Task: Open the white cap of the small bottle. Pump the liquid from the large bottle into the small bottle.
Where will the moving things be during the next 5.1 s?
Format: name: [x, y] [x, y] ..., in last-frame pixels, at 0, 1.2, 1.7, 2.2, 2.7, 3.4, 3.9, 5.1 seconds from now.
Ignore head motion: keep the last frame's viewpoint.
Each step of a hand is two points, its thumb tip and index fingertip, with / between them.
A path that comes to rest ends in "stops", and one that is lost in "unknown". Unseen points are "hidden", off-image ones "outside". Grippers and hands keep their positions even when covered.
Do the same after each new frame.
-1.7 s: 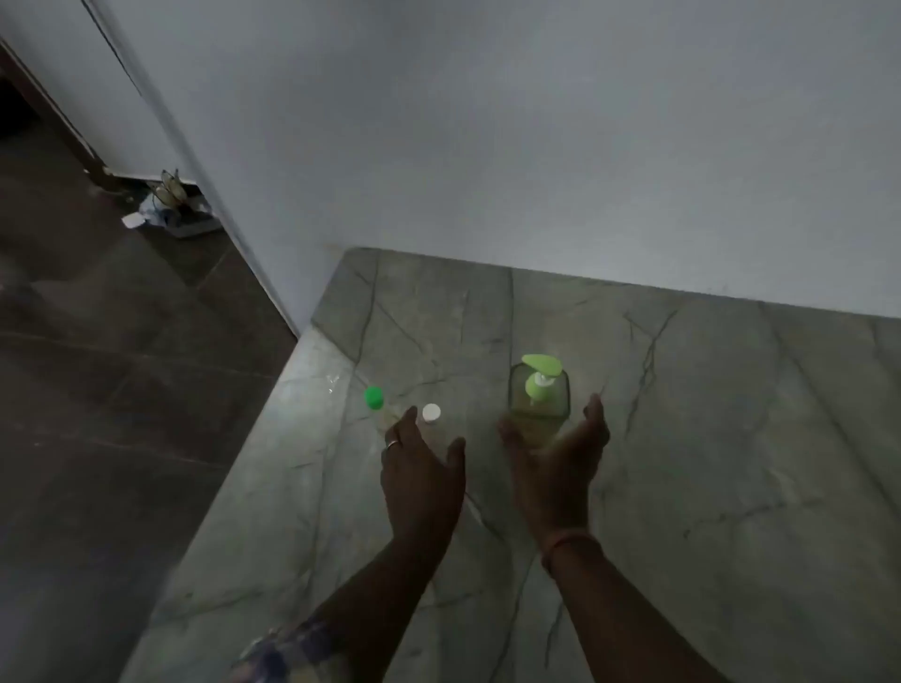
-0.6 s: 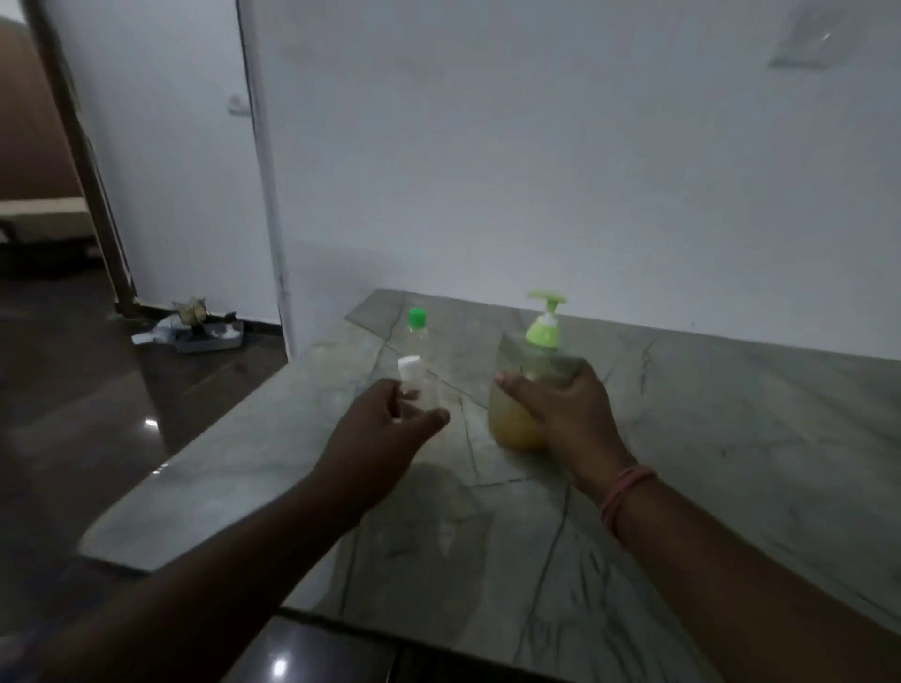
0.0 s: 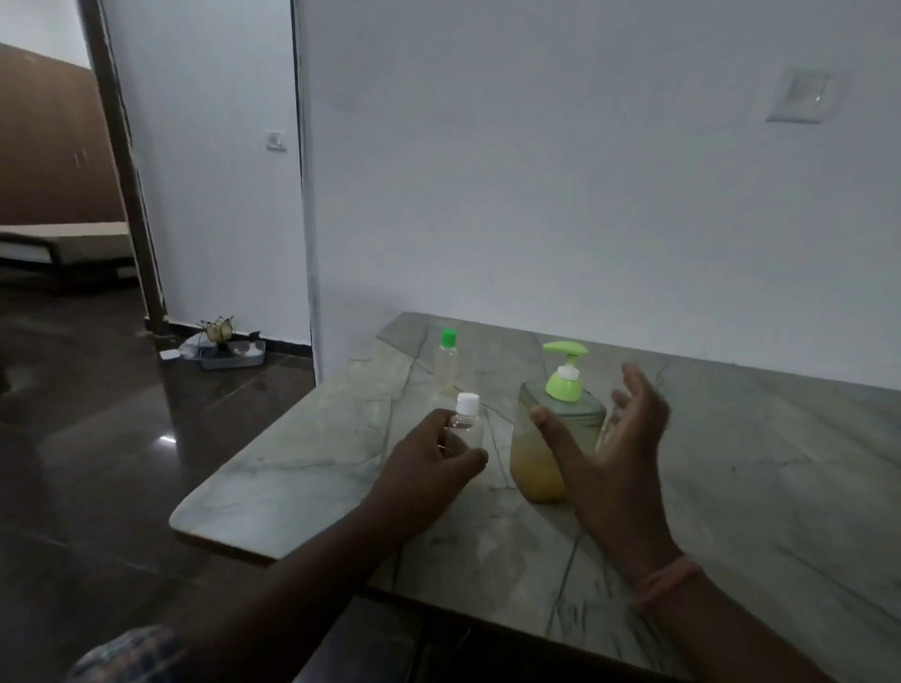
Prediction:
small clear plastic bottle: [463, 438] [441, 443] [428, 436] [392, 419] [398, 416] [474, 423] [491, 388] [490, 377]
white bottle cap: [467, 404] hidden [434, 398] [441, 417] [443, 420] hidden hidden hidden
large bottle with green pump: [555, 442] [555, 442] [555, 442] [555, 442] [555, 442] [555, 442] [546, 434] [538, 433]
left hand: [488, 450]/[476, 423] [465, 452]/[461, 440] [455, 442]/[448, 428] [427, 422]/[405, 410] [429, 426]/[405, 404] [501, 441]/[486, 385] [513, 408]/[501, 379] [475, 363]/[500, 362]
right hand: [538, 417]/[618, 367] [431, 402]/[434, 405] [430, 401]/[411, 398] [437, 416]/[439, 407] [436, 348]/[446, 355] [520, 306]/[518, 342] [511, 323]/[520, 366] [519, 327]/[519, 344]

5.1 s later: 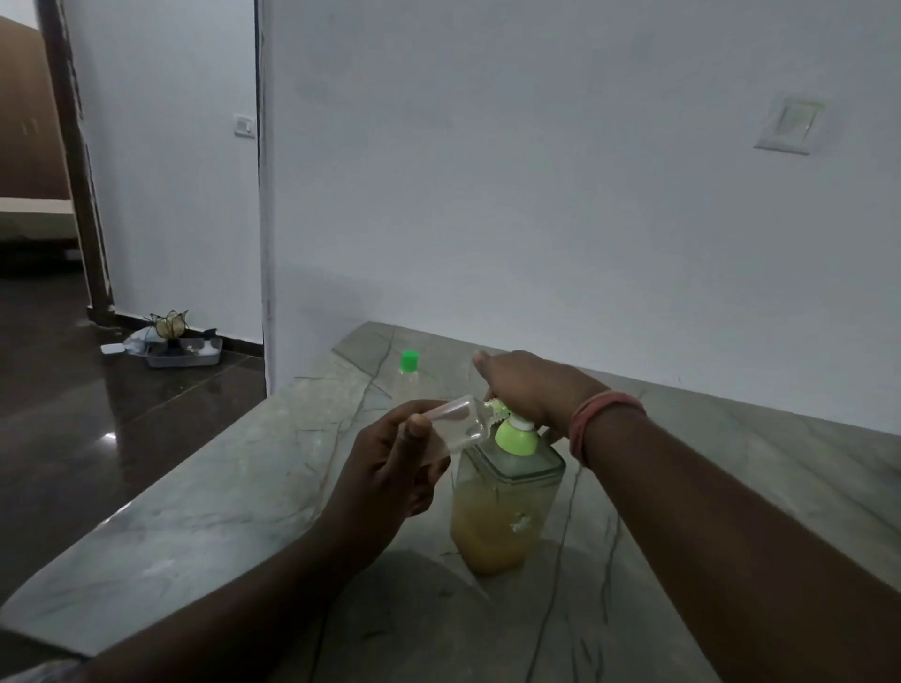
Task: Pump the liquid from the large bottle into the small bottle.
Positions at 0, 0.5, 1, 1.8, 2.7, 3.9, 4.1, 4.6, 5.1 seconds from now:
large bottle with green pump: [504, 503] [509, 509] [514, 516] [515, 514] [511, 513] [520, 518] [515, 514] [513, 514] [504, 518]
left hand: [429, 413]/[462, 405] [440, 424]/[464, 428] [435, 429]/[454, 435] [429, 427]/[454, 435] [422, 419]/[464, 421] [436, 444]/[446, 468] [432, 443]/[445, 464] [424, 438]/[446, 461] [427, 436]/[445, 460]

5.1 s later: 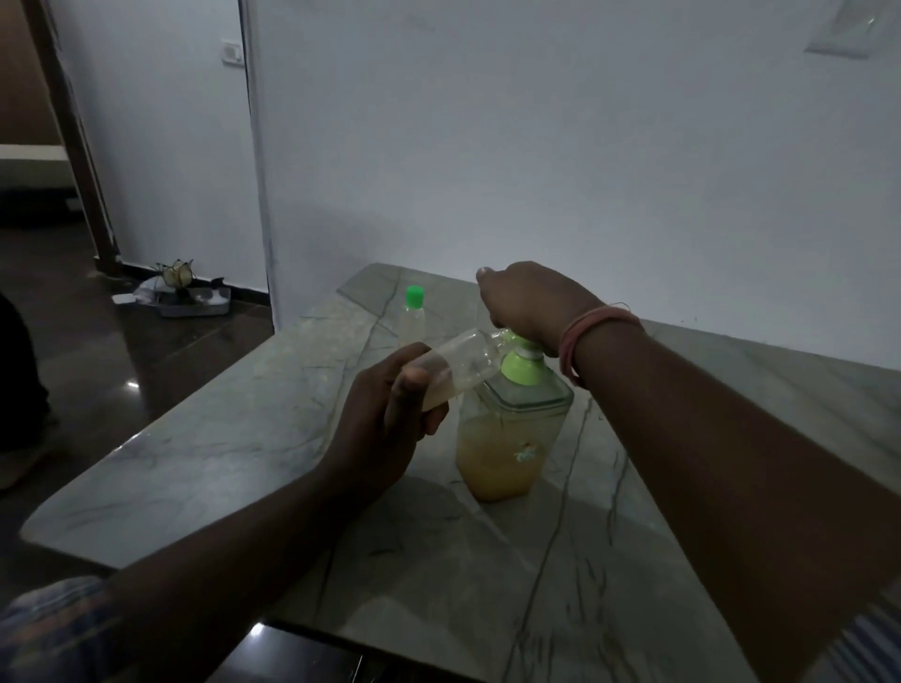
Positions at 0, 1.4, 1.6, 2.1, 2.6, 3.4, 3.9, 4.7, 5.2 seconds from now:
right hand: [504, 274]/[496, 300] [507, 276]/[506, 297] [499, 267]/[502, 294] [493, 270]/[496, 310] [505, 269]/[498, 301] [496, 266]/[489, 301] [484, 263]/[504, 300] [503, 282]/[507, 301] [519, 290]/[514, 313]

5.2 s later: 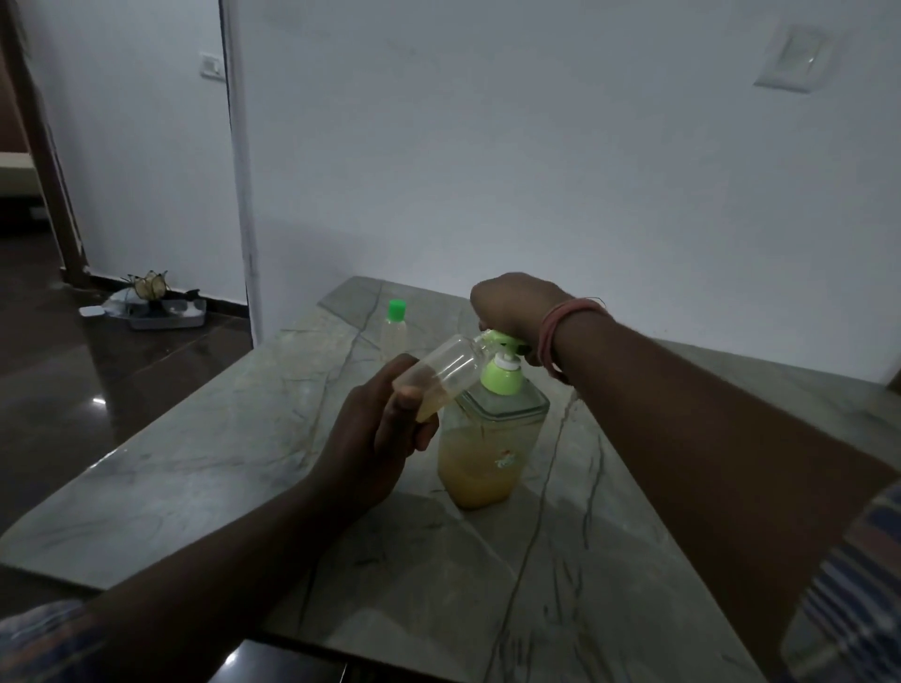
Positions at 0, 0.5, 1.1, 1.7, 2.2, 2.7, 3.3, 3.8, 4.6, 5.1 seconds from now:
right hand: [497, 305]/[493, 327] [498, 294]/[497, 307] [489, 303]/[490, 326] [481, 302]/[486, 323] unknown

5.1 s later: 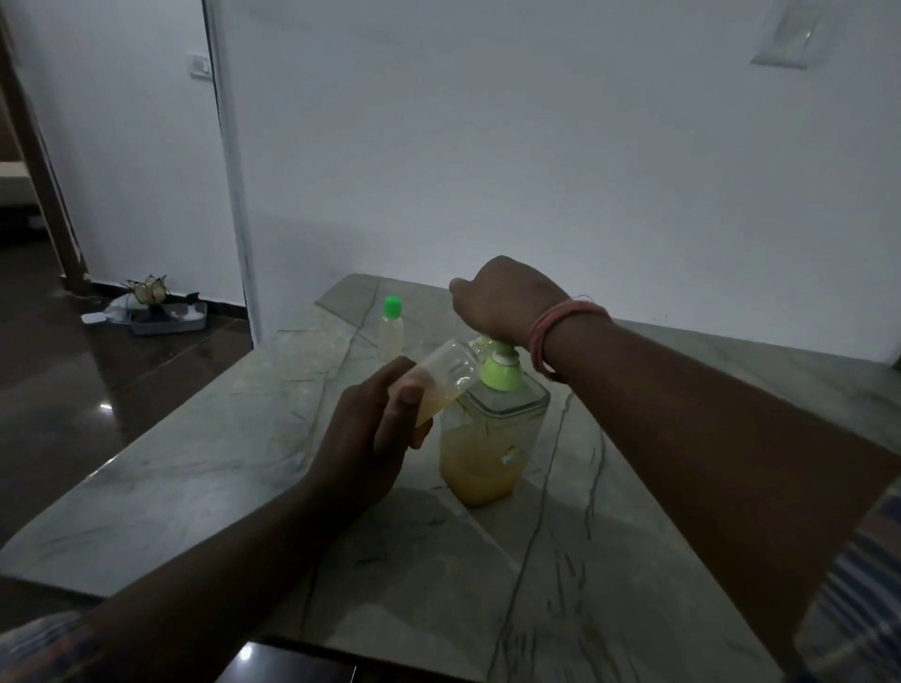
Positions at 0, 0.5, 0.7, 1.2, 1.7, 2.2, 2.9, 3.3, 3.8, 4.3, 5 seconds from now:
left hand: [422, 374]/[438, 395] [421, 372]/[438, 395] [421, 372]/[437, 397] [422, 373]/[436, 399] [425, 377]/[436, 402] [427, 380]/[438, 400] [451, 396]/[439, 407] [448, 395]/[442, 413] stops

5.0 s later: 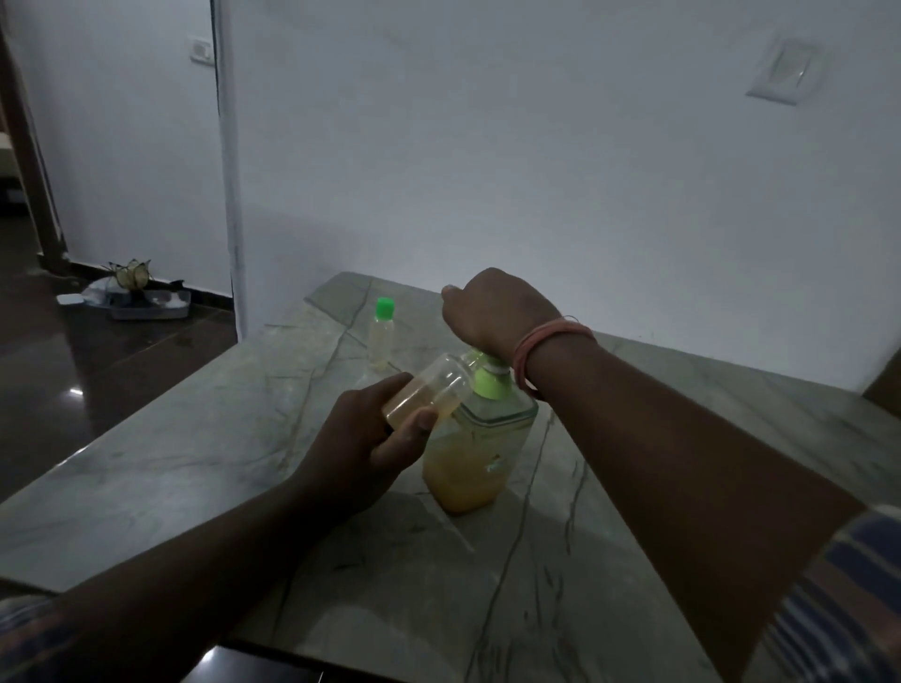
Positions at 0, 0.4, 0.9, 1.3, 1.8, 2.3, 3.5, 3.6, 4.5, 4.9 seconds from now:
small clear plastic bottle: [429, 394] [429, 394] [431, 393] [430, 392] [427, 394] [429, 393] [431, 395] [435, 390] [453, 399] [455, 401]
left hand: [442, 398]/[432, 418] [440, 400]/[432, 417] [439, 399]/[431, 418] [440, 398]/[431, 420] [444, 400]/[432, 421] [442, 398]/[434, 417] [446, 402]/[436, 423] [445, 400]/[442, 422] [493, 412]/[452, 376] [497, 410]/[457, 424]
right hand: [452, 290]/[472, 318] [457, 298]/[470, 320] [457, 285]/[478, 313] [452, 281]/[475, 307] [451, 276]/[467, 303] [452, 290]/[470, 319] [452, 282]/[464, 312] [455, 291]/[470, 322] [465, 313]/[471, 328] [459, 308]/[468, 327]

